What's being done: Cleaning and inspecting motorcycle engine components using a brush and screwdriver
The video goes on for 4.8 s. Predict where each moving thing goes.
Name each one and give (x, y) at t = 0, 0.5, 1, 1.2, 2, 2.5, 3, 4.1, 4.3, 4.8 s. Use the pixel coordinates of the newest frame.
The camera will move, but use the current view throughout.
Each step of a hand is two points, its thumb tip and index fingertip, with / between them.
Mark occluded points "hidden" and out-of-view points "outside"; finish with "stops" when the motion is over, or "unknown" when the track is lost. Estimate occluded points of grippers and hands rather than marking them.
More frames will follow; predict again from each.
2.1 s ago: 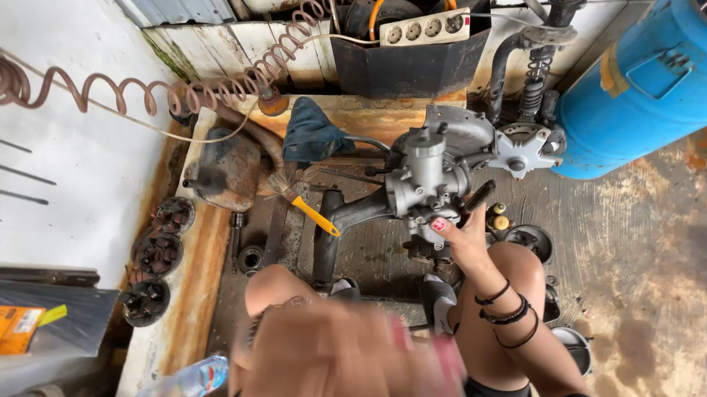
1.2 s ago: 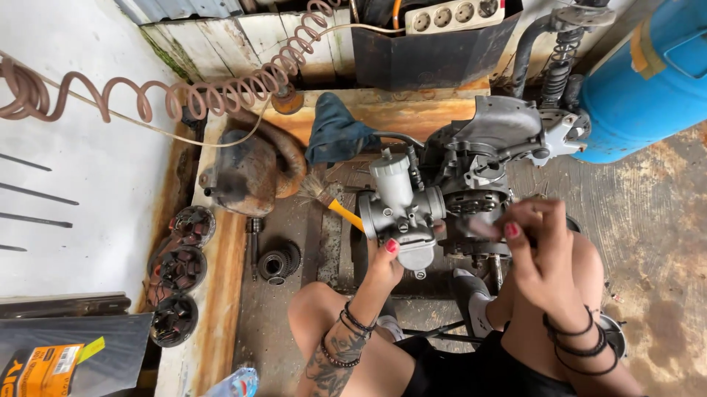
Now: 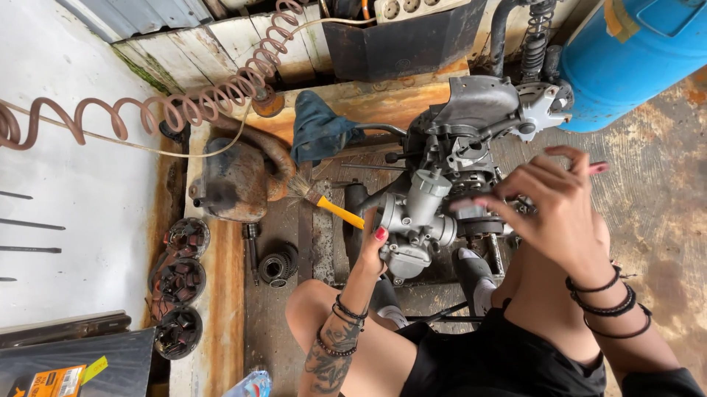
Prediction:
silver carburetor: (416, 225) (392, 207) (395, 211) (402, 218) (346, 201) (353, 196) (421, 218) (426, 231) (425, 225) (418, 216)
small pink toothbrush-style brush: (484, 202) (435, 242) (446, 234) (450, 249) (378, 305) (385, 311) (510, 201) (459, 206) (447, 210) (451, 199)
left hand: (384, 231)/(392, 207) (356, 221)/(379, 197) (364, 218)/(394, 201) (367, 221)/(392, 203) (311, 216)/(325, 186) (319, 212)/(346, 197) (368, 212)/(414, 211) (378, 207)/(402, 198) (380, 200)/(412, 185) (375, 201)/(395, 181)
right hand: (475, 205)/(498, 200) (442, 253)/(434, 251) (456, 256)/(452, 236) (454, 269)/(454, 254) (378, 313)/(360, 317) (387, 317)/(372, 320) (527, 206)/(531, 192) (489, 187)/(478, 196) (489, 190)/(472, 204) (480, 205)/(473, 195)

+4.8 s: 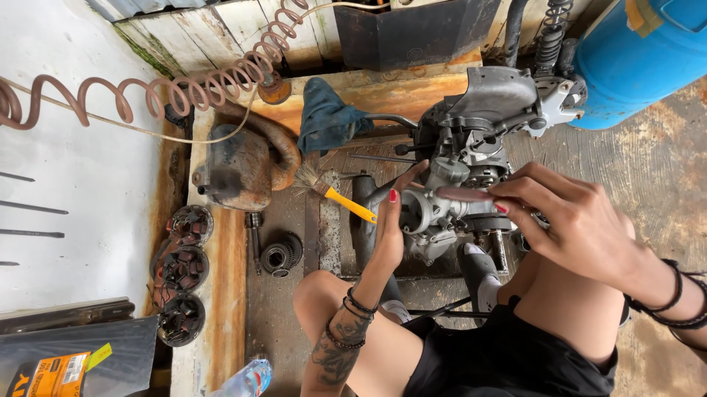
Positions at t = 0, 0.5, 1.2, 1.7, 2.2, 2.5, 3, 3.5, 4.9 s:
silver carburetor: (435, 212) (433, 189) (397, 196) (386, 198) (384, 208) (395, 207) (393, 210) (391, 207) (385, 187)
small pink toothbrush-style brush: (473, 195) (434, 194) (462, 210) (451, 208) (448, 227) (455, 227) (453, 233) (457, 223) (425, 237)
left hand: (392, 194)/(411, 174) (398, 200)/(396, 157) (387, 206)/(392, 186) (376, 210)/(374, 176) (377, 218)/(374, 173) (383, 217)/(378, 174) (381, 215)/(373, 172) (379, 217)/(366, 174) (369, 203)/(352, 171)
right hand: (504, 203)/(497, 191) (436, 206)/(429, 182) (496, 210)/(490, 200) (486, 216)/(476, 208) (477, 240)/(468, 226) (485, 239)/(474, 226) (486, 244)/(480, 231) (487, 236)/(491, 229) (432, 253)/(431, 250)

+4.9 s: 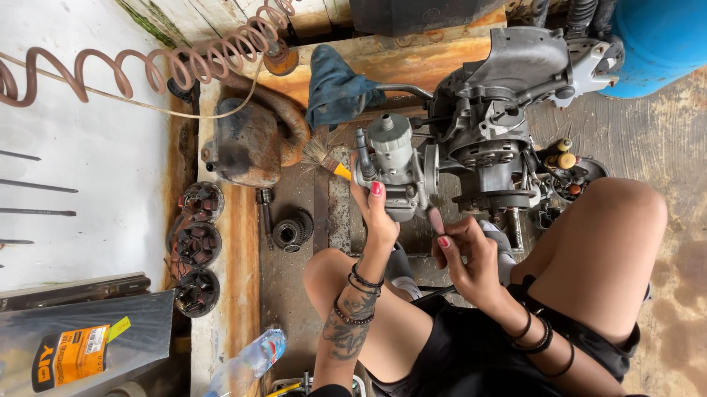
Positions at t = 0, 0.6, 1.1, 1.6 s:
silver carburetor: (394, 169) (411, 182) (429, 195) (446, 209)
small pink toothbrush-style brush: (436, 222) (480, 176) (489, 197) (514, 184)
left hand: (377, 187)/(360, 152) (397, 205)/(388, 160) (409, 211)/(414, 161) (418, 222)/(433, 168)
right hand: (444, 238)/(443, 236) (498, 180)/(499, 176) (488, 203)/(522, 190) (496, 196)/(526, 178)

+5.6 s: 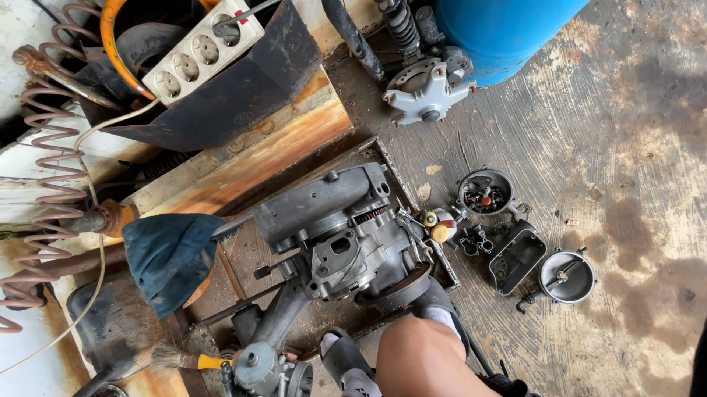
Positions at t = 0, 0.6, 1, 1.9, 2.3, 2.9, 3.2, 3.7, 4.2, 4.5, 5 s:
small pink toothbrush-style brush: hidden hidden (473, 222) outside outside outside outside outside outside outside outside

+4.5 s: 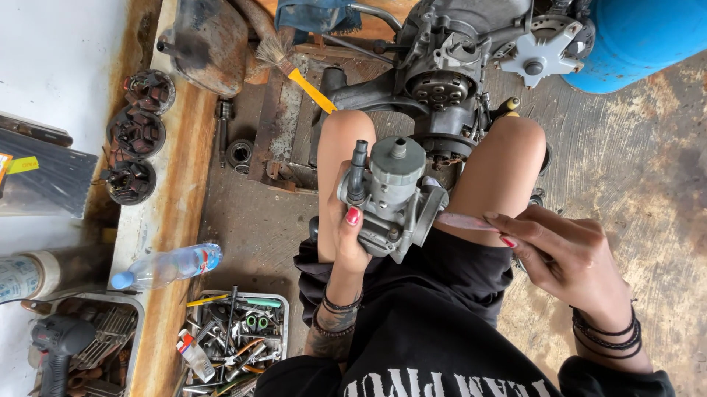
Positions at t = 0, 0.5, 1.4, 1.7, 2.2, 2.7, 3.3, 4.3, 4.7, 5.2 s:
silver carburetor: (393, 198) (395, 197) (366, 197) (369, 201) (366, 210) (375, 224) (377, 226) (351, 233) (368, 258) (407, 140)
small pink toothbrush-style brush: (470, 223) (472, 236) (481, 231) (458, 244) (443, 245) (417, 284) (481, 277) (428, 303) (443, 273) (476, 177)
left hand: (358, 208)/(380, 166) (360, 208)/(377, 167) (329, 209)/(348, 165) (330, 214)/(358, 166) (328, 219)/(370, 183) (327, 221)/(387, 201) (329, 224)/(366, 206) (332, 249)/(328, 193) (398, 300)/(346, 214) (413, 206)/(399, 99)
right hand: (507, 236)/(492, 222) (510, 248)/(499, 234) (503, 246)/(500, 225) (479, 258)/(479, 234) (466, 259)/(455, 241) (429, 286)/(428, 271) (490, 296)/(494, 283) (446, 318)/(448, 295) (445, 305)/(452, 274) (477, 217)/(487, 177)

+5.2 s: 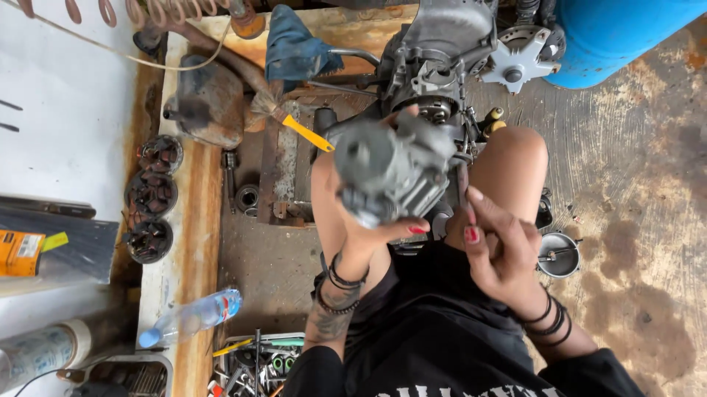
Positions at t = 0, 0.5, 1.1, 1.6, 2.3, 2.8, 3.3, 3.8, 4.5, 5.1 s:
silver carburetor: (393, 171) (387, 97) (409, 95) (396, 95) (379, 80) (383, 91) (391, 70) (441, 59) (438, 82) (433, 88)
small pink toothbrush-style brush: (465, 193) (439, 128) (455, 119) (473, 129) (410, 161) (440, 129) (453, 93) (501, 77) (492, 96) (477, 110)
left hand: (409, 230)/(380, 136) (383, 112)/(357, 82) (397, 108)/(386, 86) (389, 100)/(369, 87) (382, 94)/(367, 73) (388, 103)/(368, 83) (397, 79)/(379, 64) (452, 72)/(432, 53) (440, 97)/(408, 79) (425, 94)/(406, 84)
right hand: (473, 230)/(475, 192) (450, 158)/(441, 135) (458, 150)/(459, 120) (470, 156)/(482, 129) (421, 172)/(418, 152) (450, 132)/(443, 113) (456, 94)/(465, 74) (471, 102)/(511, 60) (467, 117)/(500, 78) (453, 128)/(490, 92)

